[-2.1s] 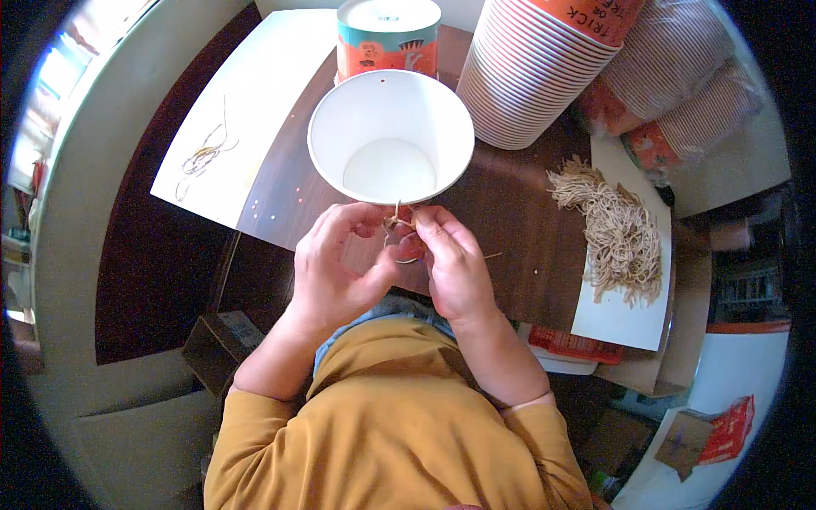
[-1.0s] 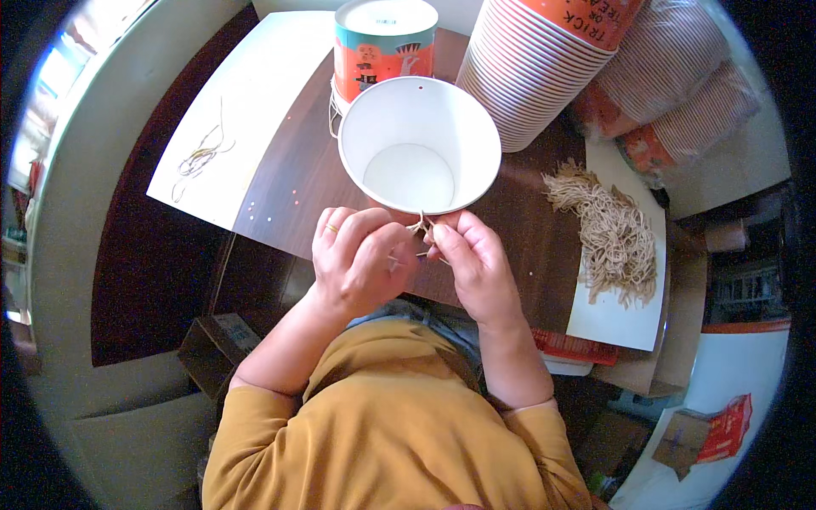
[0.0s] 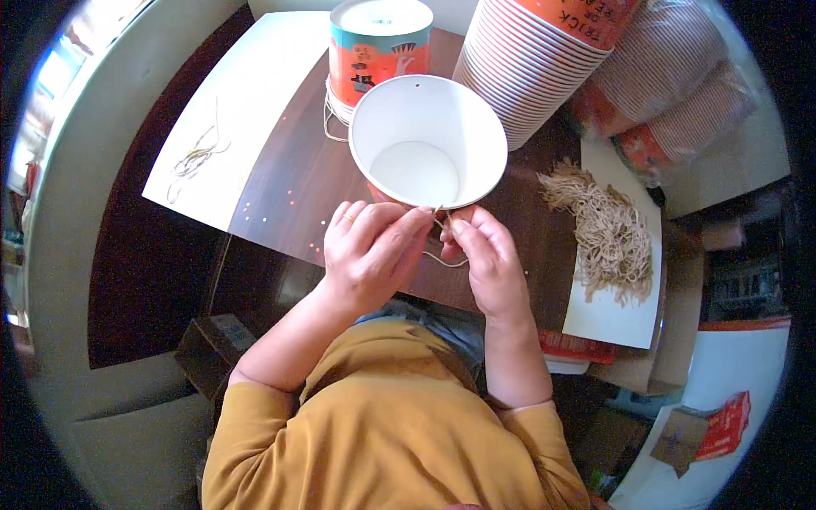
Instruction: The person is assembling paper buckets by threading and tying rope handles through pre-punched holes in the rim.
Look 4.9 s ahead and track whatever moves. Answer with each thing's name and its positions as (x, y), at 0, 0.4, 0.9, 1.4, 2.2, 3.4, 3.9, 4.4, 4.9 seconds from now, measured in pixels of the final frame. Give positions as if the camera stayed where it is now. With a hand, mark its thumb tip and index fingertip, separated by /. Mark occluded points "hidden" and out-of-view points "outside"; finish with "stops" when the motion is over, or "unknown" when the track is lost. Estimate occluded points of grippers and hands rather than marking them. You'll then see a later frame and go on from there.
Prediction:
orange Halloween paper bucket: (426, 144) (428, 144) (427, 146) (428, 144) (428, 146) (385, 171) (465, 190) stops
tan twine handle: (439, 227) (434, 223) (422, 234) (428, 226) (416, 233) (433, 269) (440, 276) (455, 232) (416, 206)
left hand: (420, 231)/(424, 208) (418, 229)/(418, 222) (398, 252)/(391, 248) (415, 240)/(415, 226) (402, 246)/(405, 207) (396, 304)/(408, 261) (401, 284)/(423, 241) (399, 252)/(414, 213) (408, 201)/(421, 159)
right hand: (456, 219)/(438, 223) (435, 225)/(426, 219) (433, 219)/(426, 225) (434, 217)/(431, 228) (442, 237)/(452, 221) (451, 230)/(455, 224) (507, 287)/(514, 162) (500, 216)/(505, 231) (424, 199)/(413, 197)

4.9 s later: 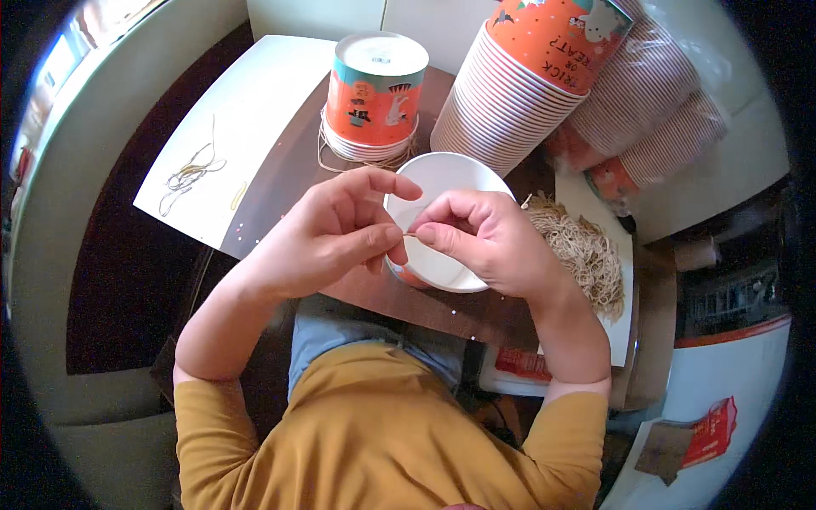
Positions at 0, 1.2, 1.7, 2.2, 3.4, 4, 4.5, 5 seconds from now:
orange Halloween paper bucket: (449, 219) (436, 236) (435, 235) (438, 234) (438, 234) (441, 236) (429, 210) (426, 220)
tan twine handle: (409, 235) (424, 235) (410, 237) (417, 236) (484, 223) (411, 245) (397, 260) (390, 266)
left hand: (403, 230)/(414, 193) (353, 261)/(355, 243) (355, 261)/(358, 242) unknown
right hand: (417, 229)/(406, 227) (396, 244)/(396, 245) (388, 245)/(386, 245) (394, 246)/(394, 245) (386, 248)/(383, 246) (395, 254)/(384, 236) (416, 291)/(422, 268) (380, 245)/(388, 234)

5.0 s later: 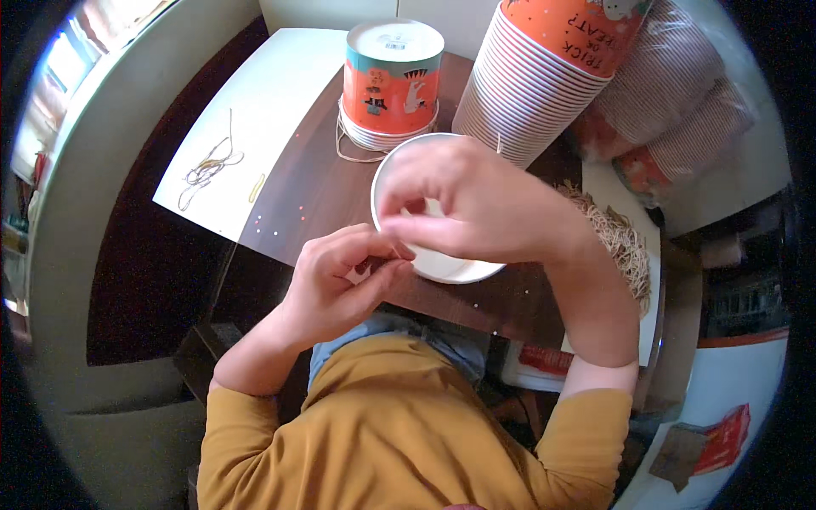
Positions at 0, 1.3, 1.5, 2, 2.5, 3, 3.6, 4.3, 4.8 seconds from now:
orange Halloween paper bucket: (444, 210) (430, 211) (387, 187) (350, 177) (351, 172) (356, 167) stops
tan twine handle: (405, 259) (382, 271) (390, 246) (348, 225) (354, 220) (354, 191) (353, 185) (354, 167) (351, 165)
left hand: (403, 265)/(401, 254) (369, 282)/(363, 276) (372, 271)/(365, 269) (355, 264)/(348, 261) (362, 257)/(353, 257) (361, 256)/(353, 255) (357, 254)/(353, 248) (358, 251)/(356, 238) (357, 266)/(371, 243)
right hand: (393, 237)/(402, 226) (409, 300)/(407, 287) (398, 279)/(400, 264) (382, 255)/(365, 249) (379, 250)/(364, 244) (382, 258)/(384, 248) (384, 243)/(373, 242) (387, 249)/(379, 249) (390, 248)/(383, 249)

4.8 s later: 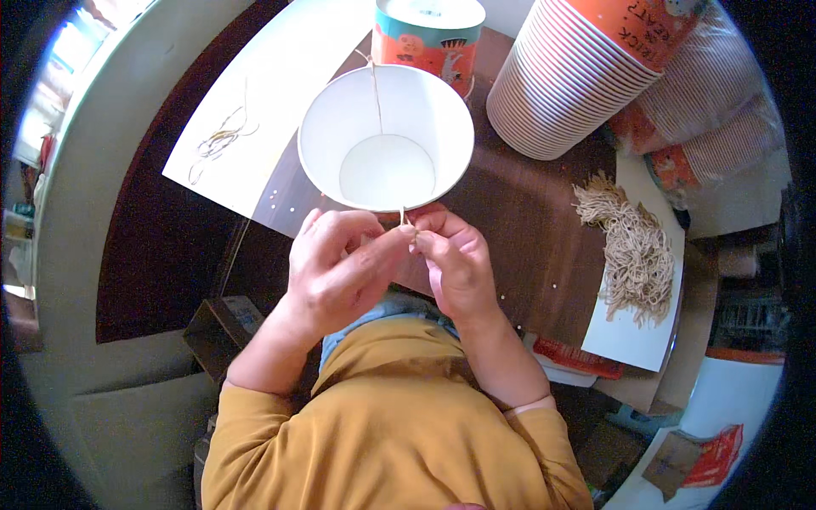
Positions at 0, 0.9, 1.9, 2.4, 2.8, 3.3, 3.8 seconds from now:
left hand: (382, 251)/(401, 227) (378, 242)/(392, 216) (373, 240)/(385, 226) (369, 226)/(381, 212) (373, 230)/(388, 207) (378, 238)/(404, 210) (372, 239)/(381, 220)
right hand: (421, 232)/(412, 233) (416, 213)/(400, 212) (426, 205)/(403, 218) (440, 199)/(418, 208) (419, 226)/(429, 205) (417, 229)/(421, 220) (423, 228)/(429, 220)

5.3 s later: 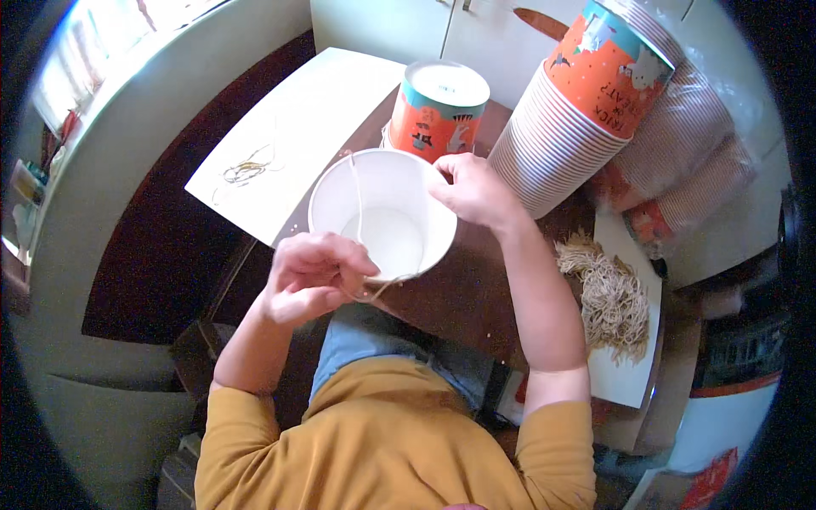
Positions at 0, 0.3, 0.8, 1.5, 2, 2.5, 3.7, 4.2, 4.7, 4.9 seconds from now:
orange Halloween paper bucket: (383, 217) (351, 167) (431, 64) (442, 117) stops
tan twine handle: (361, 229) (382, 275) hidden hidden hidden hidden hidden hidden hidden hidden
orange Halloween paper bucket: (609, 74) (609, 74) (609, 74) (609, 66) (619, 52) hidden (468, 240) stops
tan twine handle: hidden hidden hidden hidden hidden hidden (623, 266) (630, 240) stops
left hand: (330, 294)/(357, 267) (249, 180)/(277, 154) (421, 89)/(369, 4) (453, 150)/(421, 80) (592, 129)/(539, 49) (581, 135)/(535, 52) (399, 275)/(423, 243) (578, 252)/(590, 204) (594, 266)/(594, 228) (615, 271)/(607, 267)
right hand: (427, 185)/(435, 172) (452, 169)/(455, 139) (478, 61)/(486, 38) (624, 61)/(652, 40) (639, 20)/(649, 25) unknown

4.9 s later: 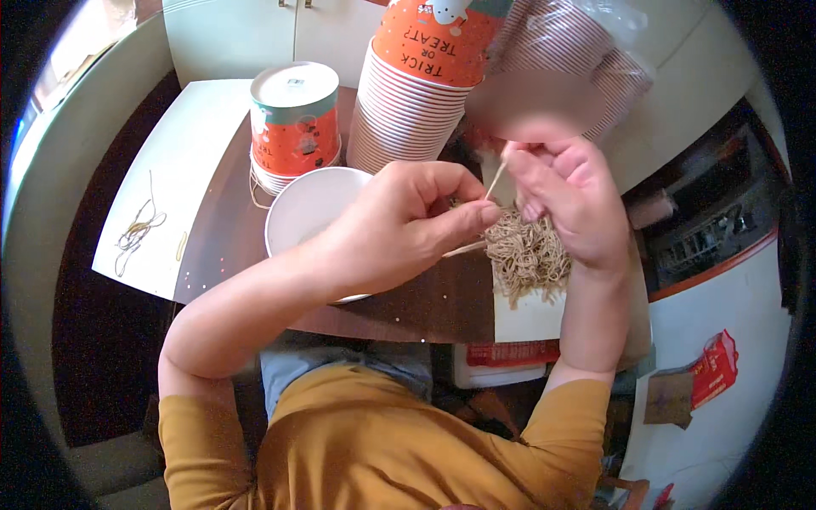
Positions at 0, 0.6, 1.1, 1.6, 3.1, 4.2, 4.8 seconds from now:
orange Halloween paper bucket: (331, 232) (331, 232) (331, 232) (331, 232) (343, 237) (336, 234) (333, 208)
tan twine handle: (495, 186) (438, 258) (371, 324) (330, 302) (374, 279) (301, 270) (319, 265)
left hand: (487, 223)/(482, 220) (353, 320)/(356, 337) (366, 341)/(354, 338) (325, 320)/(325, 316) (268, 253)/(269, 238) (259, 279)/(259, 279) (295, 288)/(302, 271)

